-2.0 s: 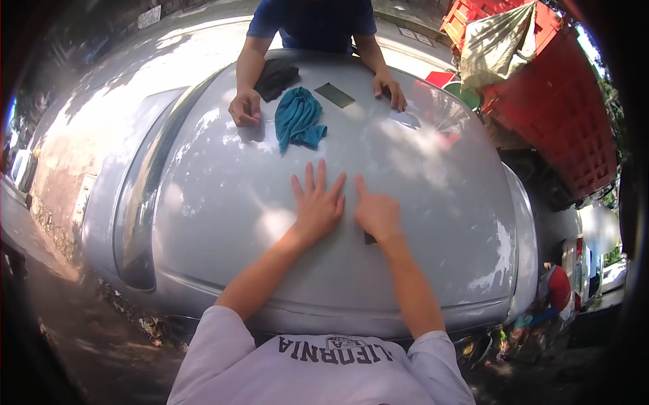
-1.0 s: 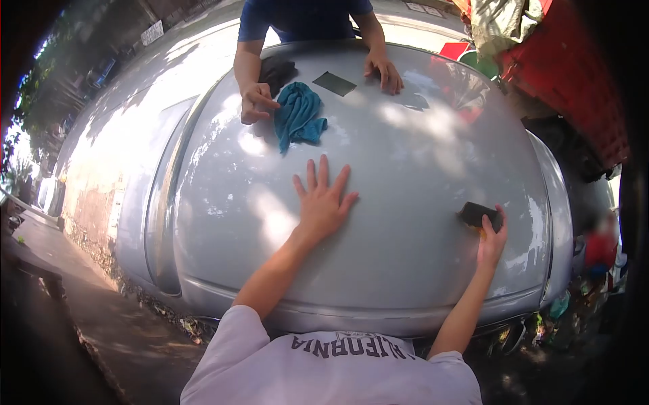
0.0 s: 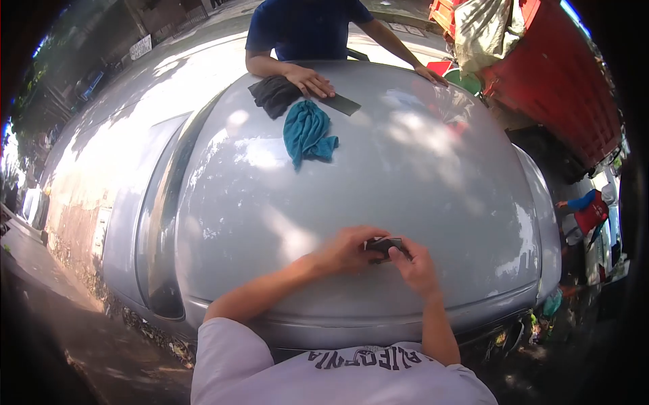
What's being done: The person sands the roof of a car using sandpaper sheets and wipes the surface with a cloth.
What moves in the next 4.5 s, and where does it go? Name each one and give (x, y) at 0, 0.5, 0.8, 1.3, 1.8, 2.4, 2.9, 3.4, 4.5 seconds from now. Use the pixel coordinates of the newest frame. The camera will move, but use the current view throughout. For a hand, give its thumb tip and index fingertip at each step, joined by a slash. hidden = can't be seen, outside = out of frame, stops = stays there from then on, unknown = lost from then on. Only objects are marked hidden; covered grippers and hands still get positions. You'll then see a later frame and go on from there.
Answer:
dark sandpaper sheet with yellow backing: (386, 248) (306, 224) (308, 220) (301, 212) (292, 205) (268, 179) (415, 252) (489, 205) (488, 205)
teal cloth: (308, 132) (308, 132) (305, 126) (305, 125) (313, 119) (336, 246) (356, 264) (299, 229) (296, 145)
left hand: (383, 260)/(391, 235) (298, 227)/(294, 215) (295, 225)/(296, 215) (293, 216)/(292, 206) (289, 208)/(286, 201) (267, 179)/(261, 179) (405, 259)/(400, 247) (293, 225)/(281, 203) unknown
right hand: (388, 251)/(385, 245) (279, 167)/(297, 137) (277, 146)/(300, 122) (278, 146)/(301, 124) (285, 129)/(305, 109) (334, 284)/(331, 250) (419, 263)/(419, 231) (494, 207)/(499, 204) (492, 206)/(496, 200)

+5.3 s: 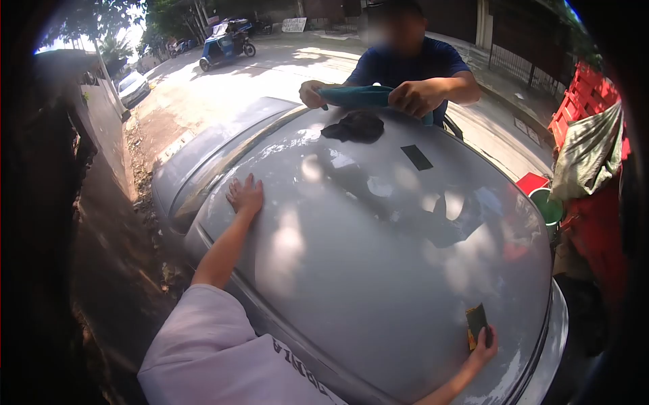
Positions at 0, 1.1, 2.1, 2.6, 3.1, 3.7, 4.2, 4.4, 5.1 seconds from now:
dark sandpaper sheet with yellow backing: (478, 326) (399, 233) (372, 226) (360, 234) (357, 226) (359, 211) (350, 215) (391, 234) (429, 192)
left hand: (260, 182)/(249, 174) (356, 257)/(362, 255) (331, 303)/(334, 302) (332, 299)/(336, 298) (325, 303)/(329, 302) (331, 302)/(337, 301) (335, 296)/(338, 294) (325, 305)/(329, 303) (327, 303)/(331, 302)
right hand: (485, 329)/(488, 326) (389, 242)/(409, 227) (352, 239)/(375, 215) (338, 245)/(363, 222) (334, 239)/(364, 222) (338, 224)/(361, 202) (325, 232)/(348, 210) (371, 244)/(397, 229) (412, 189)/(434, 187)

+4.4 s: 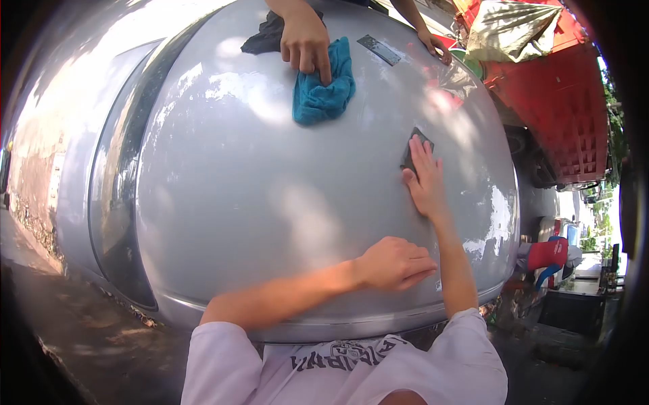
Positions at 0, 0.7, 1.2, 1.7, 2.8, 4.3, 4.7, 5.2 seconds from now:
dark sandpaper sheet with yellow backing: (416, 151) (412, 85) (409, 94) hidden hidden (487, 247) (475, 251) (515, 212)
teal cloth: (323, 89) (323, 89) (323, 89) (323, 89) (323, 89) (339, 77) (333, 51) (473, 175)
left hand: (427, 272)/(431, 269) (427, 269)/(431, 266) (430, 263)/(431, 259) (428, 264)/(431, 261) (429, 264)/(432, 260) (368, 105)/(357, 66) (363, 83)/(347, 51) (493, 190)/(489, 186)
right hand: (402, 171)/(415, 141) (395, 85)/(411, 77) (390, 98)/(406, 85) unknown

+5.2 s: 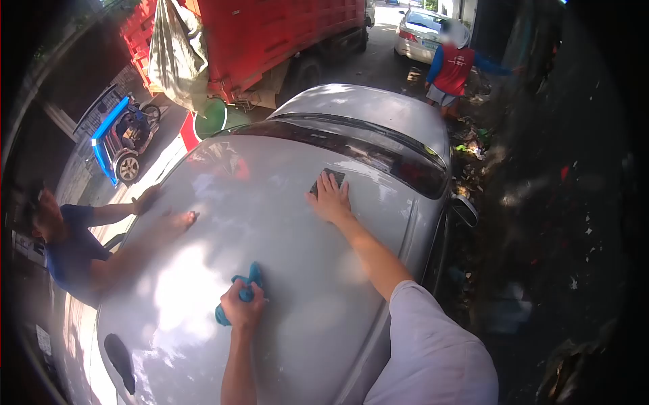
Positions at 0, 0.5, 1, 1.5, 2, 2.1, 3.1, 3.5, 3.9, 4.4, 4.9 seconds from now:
dark sandpaper sheet with yellow backing: (328, 182) (373, 180) (184, 356) (370, 268) (381, 277) (362, 308) (356, 303) (369, 274) (225, 259) (364, 203) (337, 326)
teal cloth: (239, 294) (203, 329) (174, 399) outside (168, 403) (168, 402) (167, 402) (167, 404) outside outside (239, 377)
left hand: (254, 283)/(247, 291) (208, 331)/(194, 333) (173, 399)/outside outside outside outside outside outside outside outside (249, 372)/(248, 373)
right hand: (307, 197)/(320, 177) (353, 182)/(368, 171) (192, 386)/(178, 357) (347, 273)/(363, 247) (351, 279)/(369, 254) (334, 311)/(354, 283) (332, 303)/(353, 275) (352, 279)/(367, 252) (217, 275)/(222, 248) (350, 202)/(364, 186) (327, 325)/(338, 295)

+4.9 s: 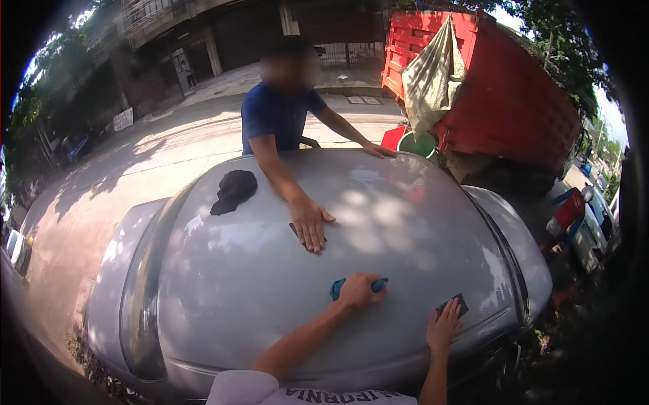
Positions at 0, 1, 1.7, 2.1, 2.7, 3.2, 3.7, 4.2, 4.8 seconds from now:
dark sandpaper sheet with yellow backing: (451, 309) (396, 306) (399, 310) (398, 303) (464, 280) (476, 269) (451, 287) (197, 241) (166, 246)
teal cloth: (350, 288) (282, 294) (282, 292) (323, 300) (259, 301) (266, 284) (271, 301) (172, 304) (160, 320)
left hand: (384, 285)/(376, 286) (259, 308)/(258, 281) (240, 273)/(238, 267) (349, 294)/(342, 279) (267, 289)/(252, 276) (272, 248)/(267, 252) (262, 276)/(255, 271) (149, 294)/(136, 301) (145, 324)/(134, 319)
right hand: (432, 312)/(453, 301) (284, 314)/(279, 277) (387, 323)/(408, 299) (388, 314)/(409, 293) (461, 282)/(475, 275) (472, 267)/(484, 265) (442, 290)/(455, 279) (206, 255)/(211, 228) (163, 262)/(169, 241)

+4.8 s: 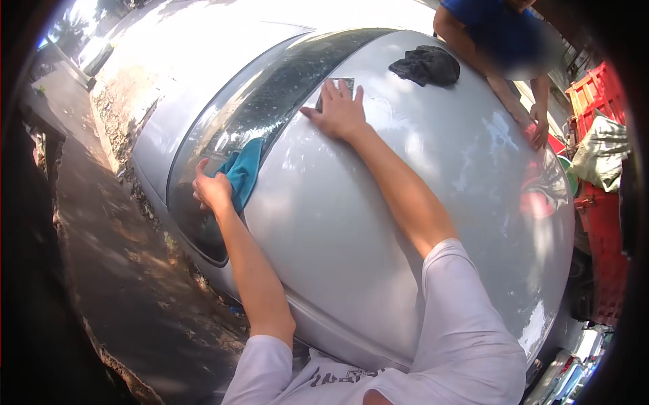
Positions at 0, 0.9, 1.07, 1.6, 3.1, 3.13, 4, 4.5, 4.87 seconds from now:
dark sandpaper sheet with yellow backing: (336, 95) (486, 186) (366, 198) (530, 317) (518, 366) (517, 363) (539, 337) (536, 293) (509, 297)
teal cloth: (241, 172) (248, 143) (247, 137) (244, 128) (466, 223) (466, 223) (455, 208) (413, 195) (338, 173)
left hand: (219, 176)/(205, 163) (229, 152)/(219, 138) (232, 145)/(222, 132) (239, 134)/(234, 121) (496, 257)/(507, 237) (499, 258)/(509, 239) (412, 195)/(406, 162) (384, 174)/(379, 147) (346, 166)/(340, 141)
right hand: (303, 108)/(326, 82) (465, 174)/(490, 174) (338, 209)/(365, 176) (523, 326)/(539, 310) (510, 362)/(523, 362) (511, 359)/(522, 359) (540, 327)/(541, 330) (508, 283)/(523, 272) (482, 302)/(502, 288)

